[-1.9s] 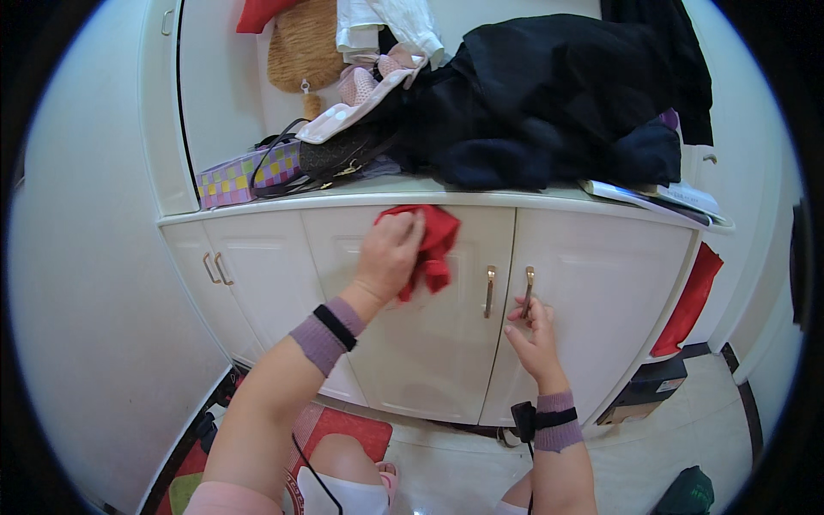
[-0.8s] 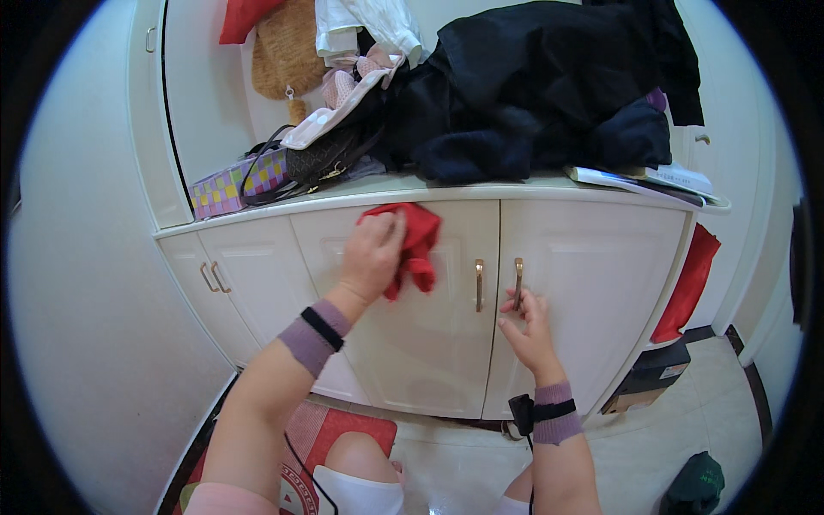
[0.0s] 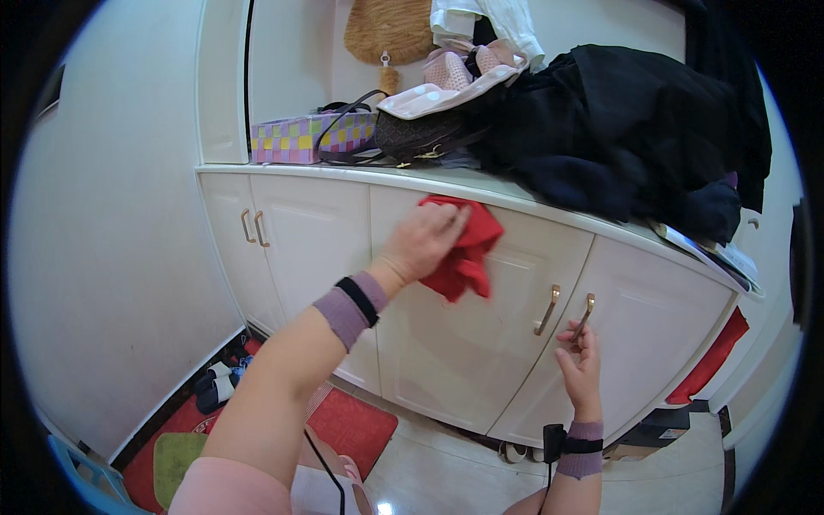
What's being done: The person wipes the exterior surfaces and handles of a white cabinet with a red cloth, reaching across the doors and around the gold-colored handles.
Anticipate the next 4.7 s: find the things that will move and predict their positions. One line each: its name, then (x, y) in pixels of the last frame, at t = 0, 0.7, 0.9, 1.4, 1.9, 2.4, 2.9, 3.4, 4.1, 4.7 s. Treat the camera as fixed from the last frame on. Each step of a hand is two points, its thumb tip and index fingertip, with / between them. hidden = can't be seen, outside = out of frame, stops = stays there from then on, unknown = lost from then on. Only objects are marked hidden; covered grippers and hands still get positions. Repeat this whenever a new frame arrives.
red cleaning cloth: (465, 245) (382, 223) (381, 249) (389, 336) (395, 223) (408, 304) (412, 267) (411, 289) (388, 297) (396, 294)
left hand: (461, 241)/(480, 212) (401, 226)/(374, 189) (409, 245)/(378, 212) (415, 343)/(397, 319) (439, 237)/(406, 191) (444, 314)/(425, 277) (451, 288)/(431, 244) (443, 311)/(428, 271) (418, 308)/(413, 279) (418, 307)/(415, 277)
right hand: (555, 353)/(569, 323) (563, 352)/(575, 322) (566, 353)/(579, 323) (570, 350)/(583, 321) (572, 354)/(586, 323) (573, 357)/(589, 322) (571, 359)/(589, 323) (582, 355)/(594, 323) (582, 356)/(595, 325) (594, 351)/(601, 336)

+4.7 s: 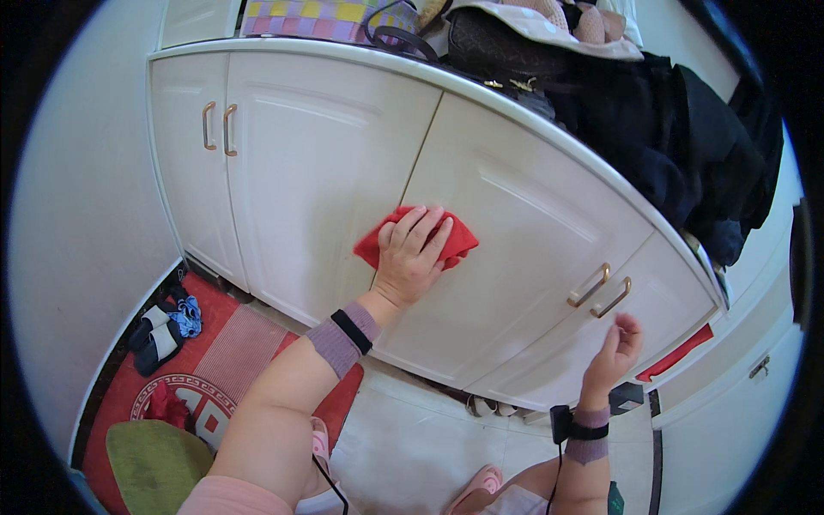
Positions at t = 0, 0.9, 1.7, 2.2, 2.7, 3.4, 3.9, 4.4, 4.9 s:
red cleaning cloth: (418, 237) (512, 137) (476, 144) (414, 243) (461, 144) (404, 320) (433, 246) (415, 267) (408, 319)
left hand: (441, 256)/(451, 222) (422, 183)/(433, 183) (380, 166)/(398, 177) (373, 161)/(392, 177) (375, 161)/(393, 177) (374, 155)/(392, 172) (371, 160)/(391, 176) (370, 160)/(391, 176) (402, 244)/(389, 212)
right hand: (610, 330)/(618, 317) (526, 168)/(511, 133) (488, 173)/(477, 135) (424, 263)/(414, 233) (478, 173)/(460, 138) (389, 331)/(381, 315) (432, 274)/(423, 245) (419, 293)/(408, 267) (406, 338)/(398, 316)

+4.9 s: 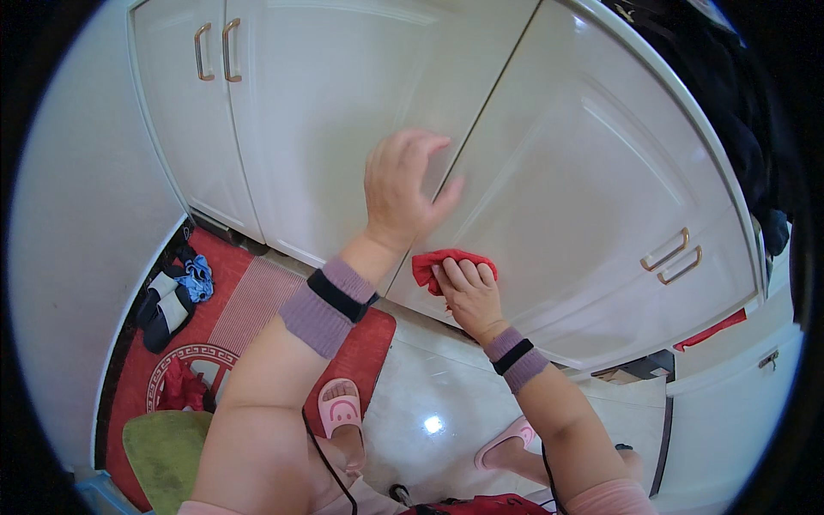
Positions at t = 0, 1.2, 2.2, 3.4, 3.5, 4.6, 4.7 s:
red cleaning cloth: (451, 268) (516, 155) (550, 259) (658, 168) (666, 182) (597, 129) (633, 154)
left hand: (458, 181)/(442, 140) (428, 217)/(412, 162) (536, 269)/(540, 223) (660, 207)/(683, 165) (666, 222)/(689, 188) (581, 152)/(619, 137) (616, 186)/(651, 171)
right hand: (449, 291)/(439, 265) (523, 191)/(516, 152) (556, 254)/(545, 229) (634, 283)/(633, 276) (632, 283)/(630, 276) (606, 267)/(621, 250) (606, 270)/(623, 250)

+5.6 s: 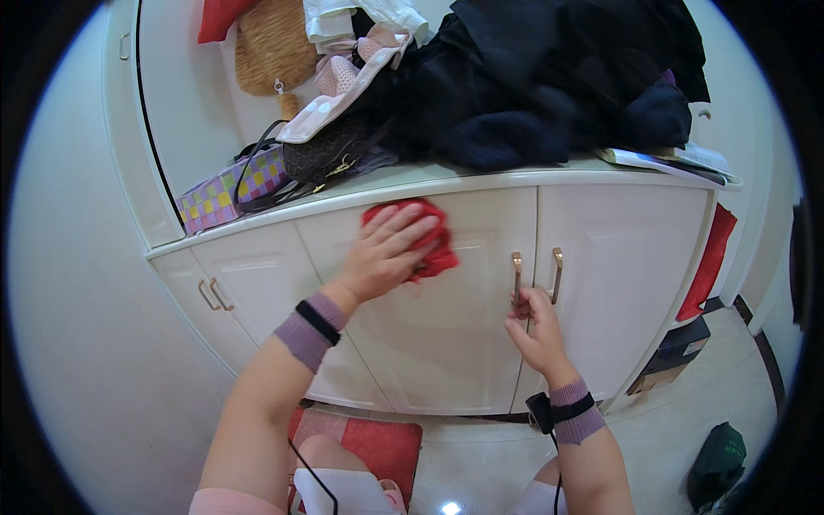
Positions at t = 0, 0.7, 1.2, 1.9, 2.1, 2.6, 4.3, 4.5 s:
red cleaning cloth: (412, 239) (510, 236) (472, 236) (505, 233) (527, 228) (460, 226) (394, 376) (393, 353)
left hand: (411, 257)/(436, 244) (503, 271)/(530, 256) (471, 266)/(477, 255) (502, 266)/(519, 256) (530, 259)/(548, 240) (460, 256)/(456, 248) (406, 377)/(399, 365) (396, 369)/(388, 353)
right hand: (510, 323)/(517, 300) (504, 326)/(510, 297) (508, 326)/(513, 298) (508, 325)/(513, 294) (510, 325)/(516, 296) (522, 317)/(527, 295) (526, 320)/(535, 287) (527, 319)/(535, 291)

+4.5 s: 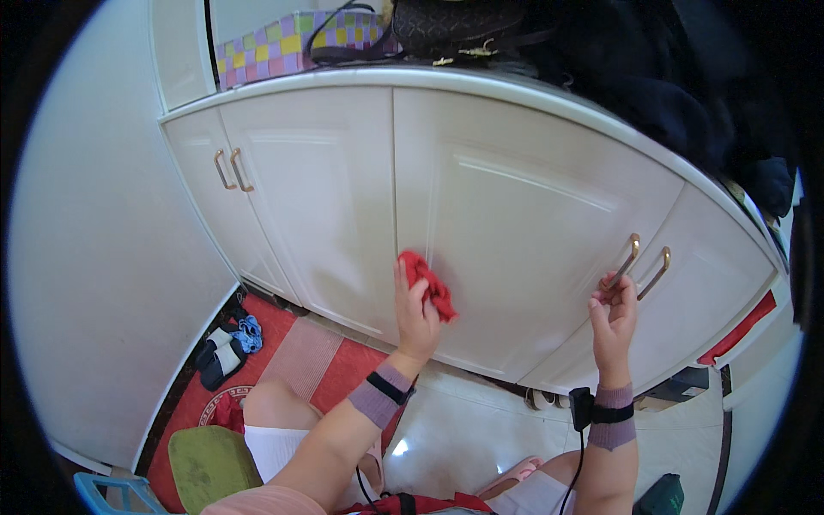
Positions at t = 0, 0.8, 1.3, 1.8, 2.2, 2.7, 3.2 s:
red cleaning cloth: (427, 283) (439, 219) (421, 320) (416, 349) (435, 357) (496, 373) (528, 332)
left hand: (423, 302)/(423, 282) (457, 223)/(444, 181) (441, 322)/(415, 302) (412, 335)/(383, 339) (415, 346)/(422, 343) (486, 351)/(499, 345) (521, 324)/(536, 323)
right hand: (594, 298)/(610, 272) (595, 300)/(614, 266) (602, 305)/(624, 268) (609, 310)/(630, 269) (607, 310)/(633, 268) (621, 323)/(640, 289) (647, 331)/(663, 303)

